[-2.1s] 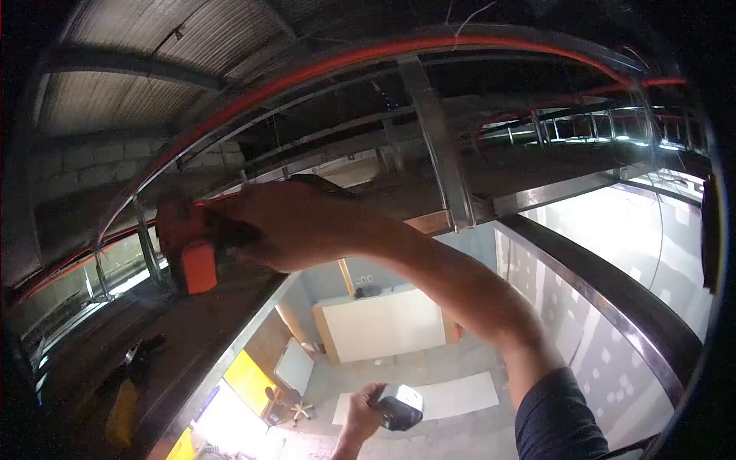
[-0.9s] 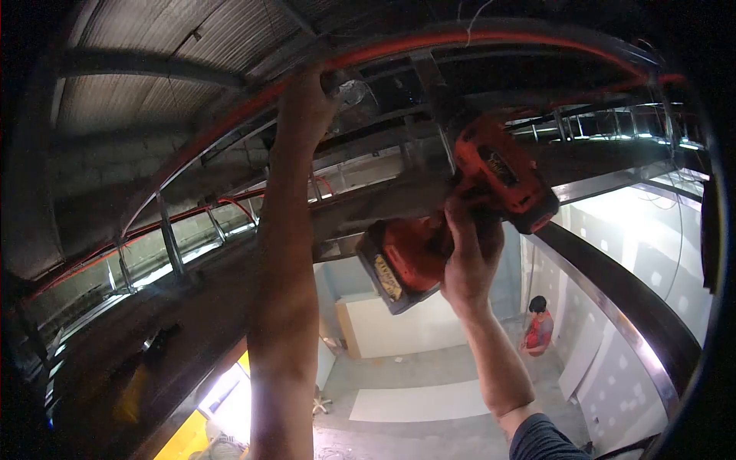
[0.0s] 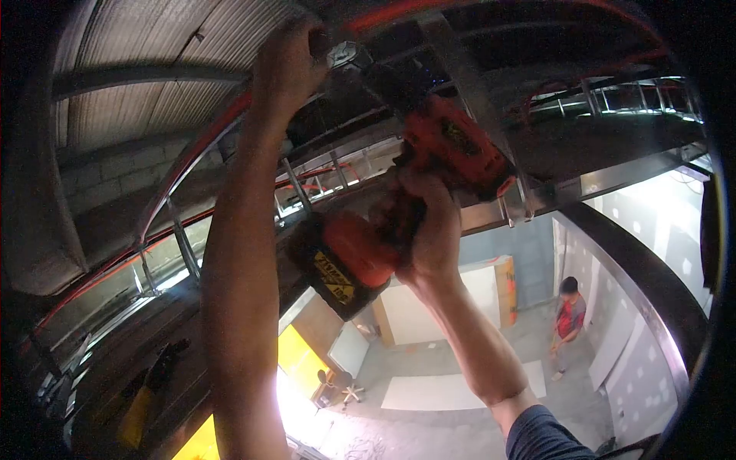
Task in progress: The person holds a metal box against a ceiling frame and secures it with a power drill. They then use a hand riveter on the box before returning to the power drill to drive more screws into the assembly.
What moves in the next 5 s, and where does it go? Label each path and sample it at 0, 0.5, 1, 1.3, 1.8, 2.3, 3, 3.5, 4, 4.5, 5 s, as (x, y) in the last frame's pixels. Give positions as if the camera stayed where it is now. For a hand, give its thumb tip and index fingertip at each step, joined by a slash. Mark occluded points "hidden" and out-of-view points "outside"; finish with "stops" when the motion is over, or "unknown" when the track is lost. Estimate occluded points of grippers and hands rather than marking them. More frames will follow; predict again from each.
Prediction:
red cordless drill: (423, 172) (392, 167) (377, 170) (374, 173) (371, 170) (358, 167) (365, 169) (427, 216) (496, 237) (473, 222) (431, 244)
metal junction box: (343, 60) (331, 57) (333, 56) (327, 59) (327, 57) (324, 57) (323, 53) (324, 53) (323, 148) (340, 201) (317, 224)
left hand: (321, 50)/(321, 26) (311, 51)/(305, 33) (308, 53)/(301, 27) (306, 55)/(297, 25) (305, 50)/(297, 20) (305, 56)/(298, 23) (306, 54)/(299, 31) (297, 59)/(282, 45) (311, 160)/(292, 133) (325, 205)/(307, 164) (284, 224)/(279, 197)
right hand: (406, 178)/(404, 178) (372, 169)/(366, 173) (351, 163)/(350, 173) (346, 169)/(344, 172) (340, 168)/(342, 168) (331, 166)/(336, 162) (332, 170)/(335, 166) (375, 212)/(381, 212) (421, 236)/(418, 239) (414, 221)/(433, 184) (371, 251)/(391, 213)

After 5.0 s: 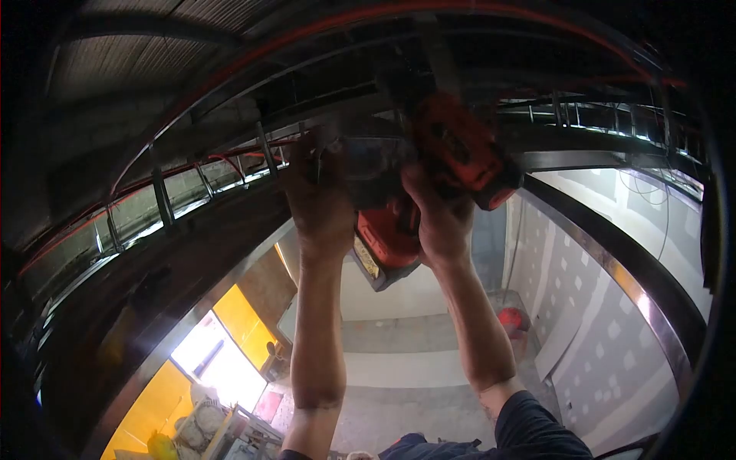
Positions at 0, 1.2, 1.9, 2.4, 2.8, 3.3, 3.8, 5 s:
red cordless drill: (443, 170) (435, 181) (423, 110) (412, 130) (390, 134) (372, 118) (365, 116) (365, 115)
metal junction box: (359, 152) (357, 171) (366, 50) (353, 37) (347, 35) (351, 33) (354, 31) (357, 32)
left hand: (336, 147)/(329, 129) (358, 154)/(335, 120) (343, 42)/(338, 20) (339, 28)/(337, 8) (335, 24)/(332, 6) (337, 26)/(343, 3) (334, 22)/outside (339, 26)/(346, 6)
right hand: (407, 168)/(415, 151) (395, 182)/(400, 165) (405, 88)/(410, 81) (404, 106)/(398, 102) (378, 113)/(376, 107) (361, 100)/(357, 92) (352, 98)/(343, 86) (352, 100)/(342, 97)

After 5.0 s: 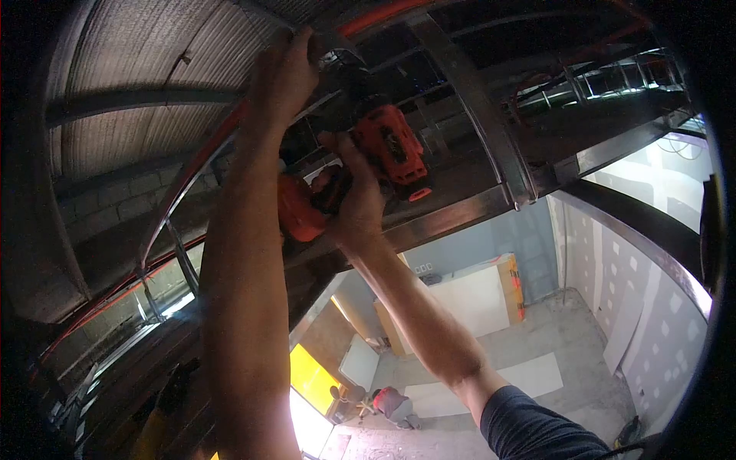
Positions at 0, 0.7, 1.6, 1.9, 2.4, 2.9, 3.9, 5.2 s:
left hand: (308, 54)/(308, 28) (314, 63)/(311, 32) (318, 53)/(309, 38) (317, 57)/(309, 34) (314, 67)/(310, 32) (318, 65)/(311, 38) stops
right hand: (346, 140)/(333, 139) (344, 145)/(329, 144) (349, 146)/(331, 147) (355, 141)/(343, 138) (349, 144)/(331, 143) (350, 144)/(332, 141) (348, 135)/(343, 162) (345, 137)/(344, 163)

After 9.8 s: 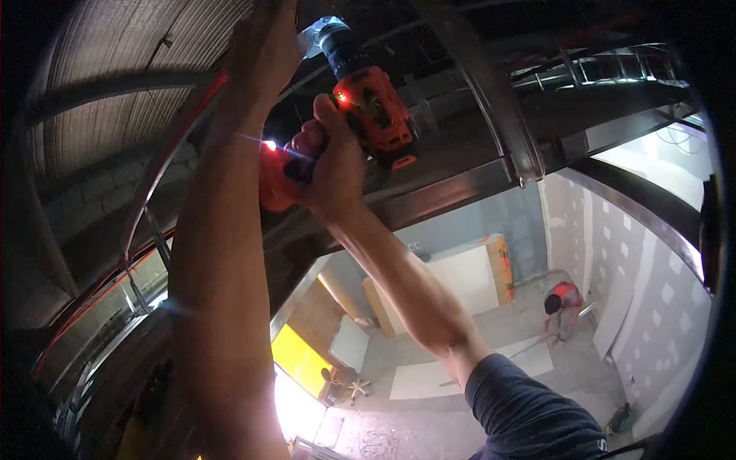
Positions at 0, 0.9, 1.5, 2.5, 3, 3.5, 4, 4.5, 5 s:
left hand: (285, 33)/outside (288, 28)/outside (293, 27)/outside (295, 29)/outside (300, 25)/outside (291, 26)/outside (281, 26)/outside (292, 35)/outside (289, 24)/outside
right hand: (320, 102)/(327, 125) (323, 99)/(325, 123) (322, 103)/(329, 137) (320, 95)/(321, 120) (317, 98)/(321, 128) (314, 99)/(315, 126) (312, 100)/(314, 127) (315, 99)/(316, 136) (314, 100)/(318, 137)

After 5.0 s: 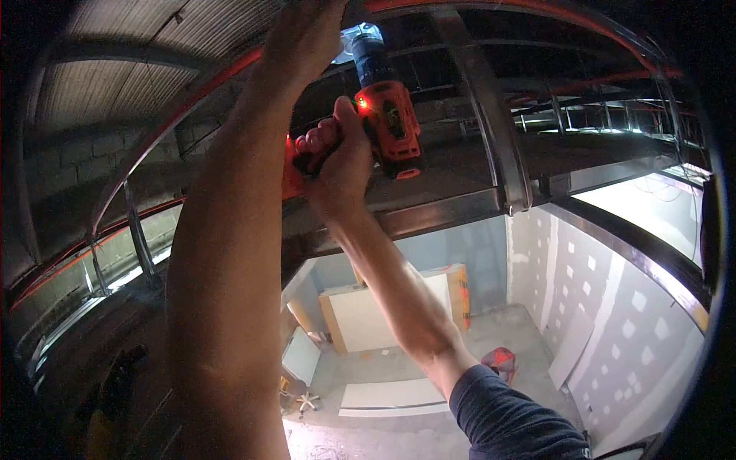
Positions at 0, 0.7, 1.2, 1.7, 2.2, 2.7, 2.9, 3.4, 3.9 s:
red cordless drill: (373, 131) (374, 130) (371, 127) (373, 114) (370, 115) (371, 132) (379, 133) (391, 160) (477, 198)
metal junction box: (359, 32) (359, 33) (356, 34) (358, 28) (358, 30) (358, 33) (356, 33) (347, 28) (286, 4)
left hand: (333, 24)/outside (337, 30)/outside (334, 14)/outside (329, 21)/outside (337, 19)/outside (328, 21)/outside (330, 24)/outside (323, 25)/outside outside
right hand: (343, 102)/(340, 137) (344, 102)/(343, 130) (342, 100)/(338, 126) (348, 84)/(337, 112) (346, 82)/(336, 106) (344, 102)/(339, 129) (349, 108)/(346, 132) (355, 139)/(350, 149) (454, 169)/(449, 180)

